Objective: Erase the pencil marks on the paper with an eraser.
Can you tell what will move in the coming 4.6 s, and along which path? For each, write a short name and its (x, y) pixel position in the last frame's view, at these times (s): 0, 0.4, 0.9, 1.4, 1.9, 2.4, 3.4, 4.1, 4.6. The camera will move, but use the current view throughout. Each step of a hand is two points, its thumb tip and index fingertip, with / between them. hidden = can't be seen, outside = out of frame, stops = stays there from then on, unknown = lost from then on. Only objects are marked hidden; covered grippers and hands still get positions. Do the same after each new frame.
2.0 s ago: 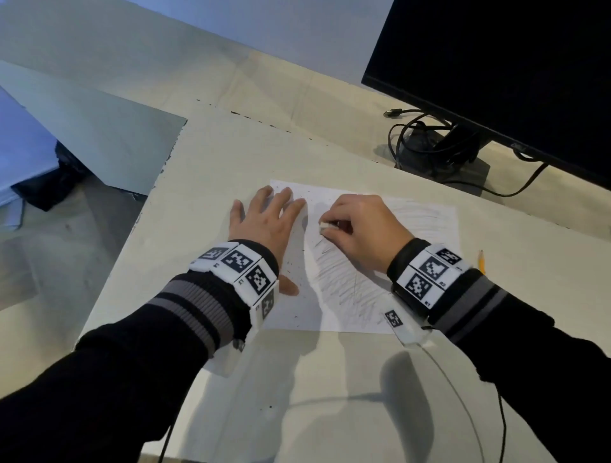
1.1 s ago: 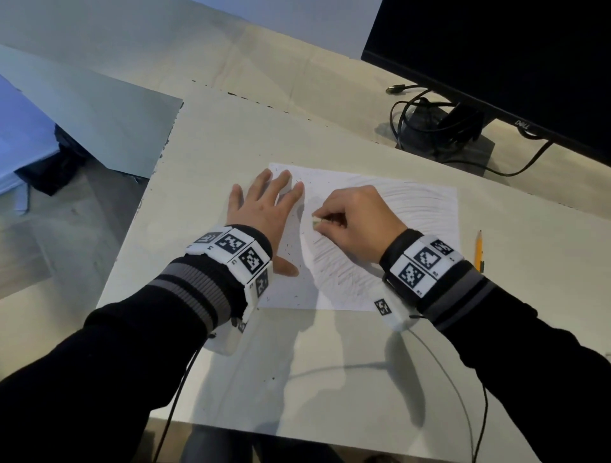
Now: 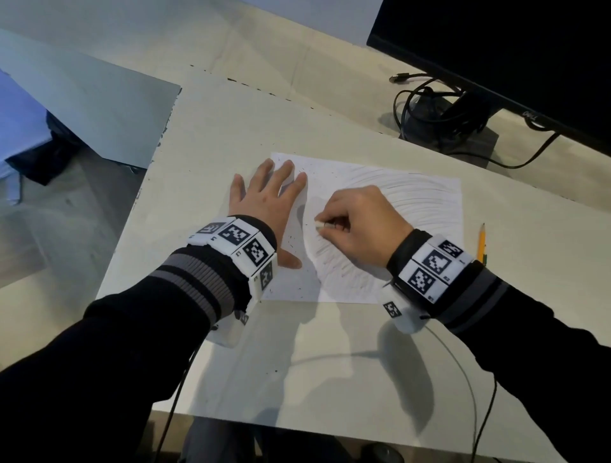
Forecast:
small white eraser: (321, 224) (319, 242) (319, 251) (324, 243) (322, 271) (322, 257) (323, 290) (328, 289) (329, 254)
left hand: (298, 263)/(299, 170) (299, 264)/(300, 170) (299, 265)/(300, 172) (298, 264)/(299, 171) (300, 260)/(306, 179) (308, 273)/(302, 180) (317, 281)/(303, 179) stops
right hand: (318, 226)/(317, 222) (317, 243)/(315, 240) (317, 255)/(320, 256) (322, 248)/(326, 248) (320, 274)/(320, 276) (321, 261)/(322, 260) (321, 295)/(323, 293) (326, 295)/(328, 292) (326, 262)/(328, 259)

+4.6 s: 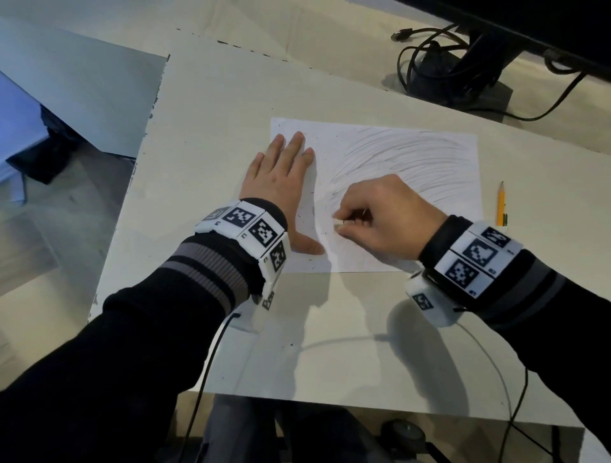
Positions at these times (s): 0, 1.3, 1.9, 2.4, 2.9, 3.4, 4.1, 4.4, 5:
small white eraser: (339, 221) (334, 194) (330, 196) (328, 198) (335, 167) (333, 161) (346, 160) (345, 163) (342, 185)
right hand: (337, 229)/(338, 226) (331, 202)/(328, 196) (330, 200)/(328, 195) (327, 201)/(326, 195) (329, 170)/(329, 165) (328, 163)/(328, 159) (343, 162)/(341, 159) (343, 167)/(341, 162) (337, 189)/(333, 186)

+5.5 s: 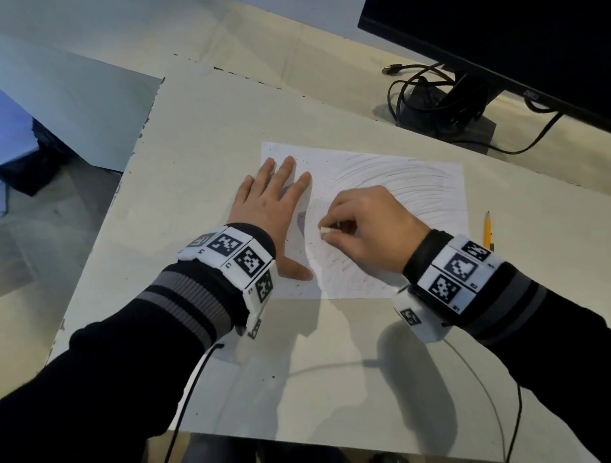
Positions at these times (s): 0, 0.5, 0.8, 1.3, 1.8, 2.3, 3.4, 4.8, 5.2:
small white eraser: (326, 230) (327, 246) (326, 235) (324, 217) (331, 269) (331, 252) (337, 268) (335, 261) (332, 254)
left hand: (310, 274)/(304, 168) (310, 275)/(304, 169) (311, 275)/(305, 169) (312, 275)/(306, 169) (310, 274)/(310, 172) (310, 274)/(310, 172) (324, 280)/(311, 173) stops
right hand: (323, 233)/(318, 224) (324, 248)/(321, 242) (324, 240)/(322, 234) (319, 224)/(319, 218) (328, 272)/(327, 268) (330, 259)/(329, 255) (335, 272)/(332, 266) (334, 264)/(334, 258) (331, 260)/(331, 252)

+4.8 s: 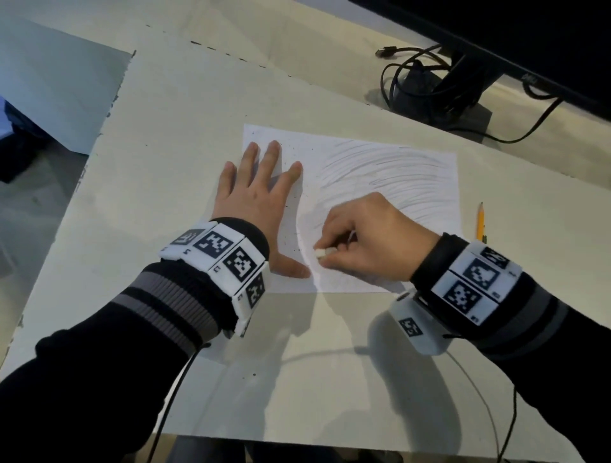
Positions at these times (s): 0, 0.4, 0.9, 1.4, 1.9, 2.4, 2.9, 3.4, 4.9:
small white eraser: (321, 253) (318, 247) (321, 202) (319, 212) (317, 205) (317, 194) (313, 194) (326, 166) (341, 143)
left hand: (311, 274)/(295, 159) (310, 274)/(295, 159) (309, 272)/(295, 158) (310, 272)/(294, 158) (309, 271)/(294, 159) (309, 271)/(294, 157) (308, 269)/(294, 157) (306, 272)/(293, 157) (301, 263)/(300, 151)
right hand: (320, 256)/(320, 250) (317, 253)/(317, 244) (317, 210)/(318, 198) (315, 219)/(314, 209) (314, 213)/(312, 205) (314, 199)/(313, 192) (311, 197)/(309, 191) (323, 170)/(323, 165) (341, 142)/(339, 139)

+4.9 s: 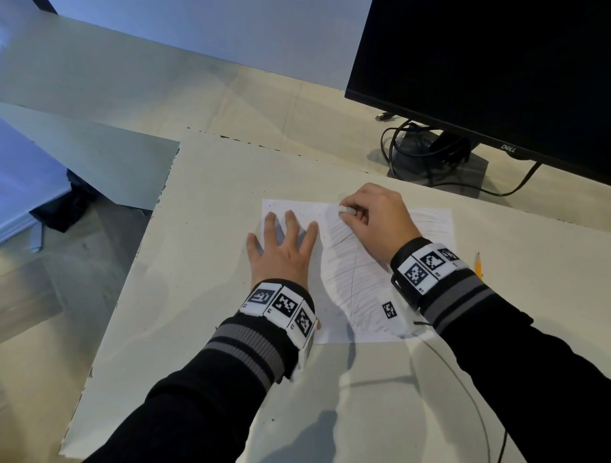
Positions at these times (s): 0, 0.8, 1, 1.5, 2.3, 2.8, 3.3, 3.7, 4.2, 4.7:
small white eraser: (344, 209) (330, 211) (329, 211) (349, 205) (348, 209) (353, 218) (339, 205) (342, 202) (348, 212) (355, 207)
left hand: (312, 314)/(309, 218) (316, 320)/(311, 218) (316, 320)/(311, 218) (317, 321)/(310, 218) (317, 321)/(321, 214) (334, 315)/(324, 212) stops
right hand: (344, 209)/(342, 205) (329, 212)/(327, 208) (330, 211)/(327, 208) (347, 206)/(344, 201) (345, 207)/(343, 203) (350, 218)/(348, 211) (339, 205)/(337, 202) (339, 200)/(339, 196) (350, 211)/(348, 206) (353, 208)/(352, 204)

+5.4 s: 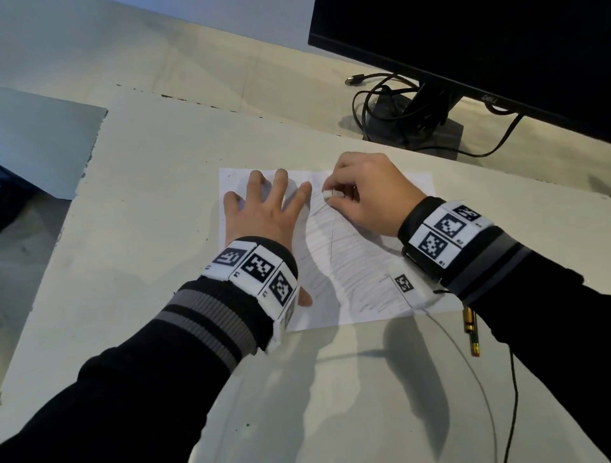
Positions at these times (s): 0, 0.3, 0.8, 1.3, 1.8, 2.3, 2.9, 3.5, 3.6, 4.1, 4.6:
small white eraser: (327, 194) (322, 196) (329, 176) (327, 206) (320, 180) (316, 199) (312, 186) (316, 211) (309, 193) (308, 190) (309, 198)
left hand: (307, 300)/(307, 180) (308, 300)/(308, 180) (308, 301)/(306, 179) (307, 300)/(303, 178) (312, 298)/(285, 179) (313, 296)/(284, 179) (315, 297)/(285, 179) (314, 297)/(284, 180) (315, 298)/(286, 180) (313, 299)/(284, 185) (306, 299)/(286, 186)
right hand: (326, 193)/(324, 187) (320, 196)/(318, 192) (326, 180)/(325, 177) (325, 207)/(321, 202) (317, 185)/(315, 179) (316, 201)/(312, 194) (311, 189)/(308, 183) (313, 214)/(311, 205) (308, 197)/(305, 190) (306, 194)/(303, 186) (308, 199)/(304, 191)

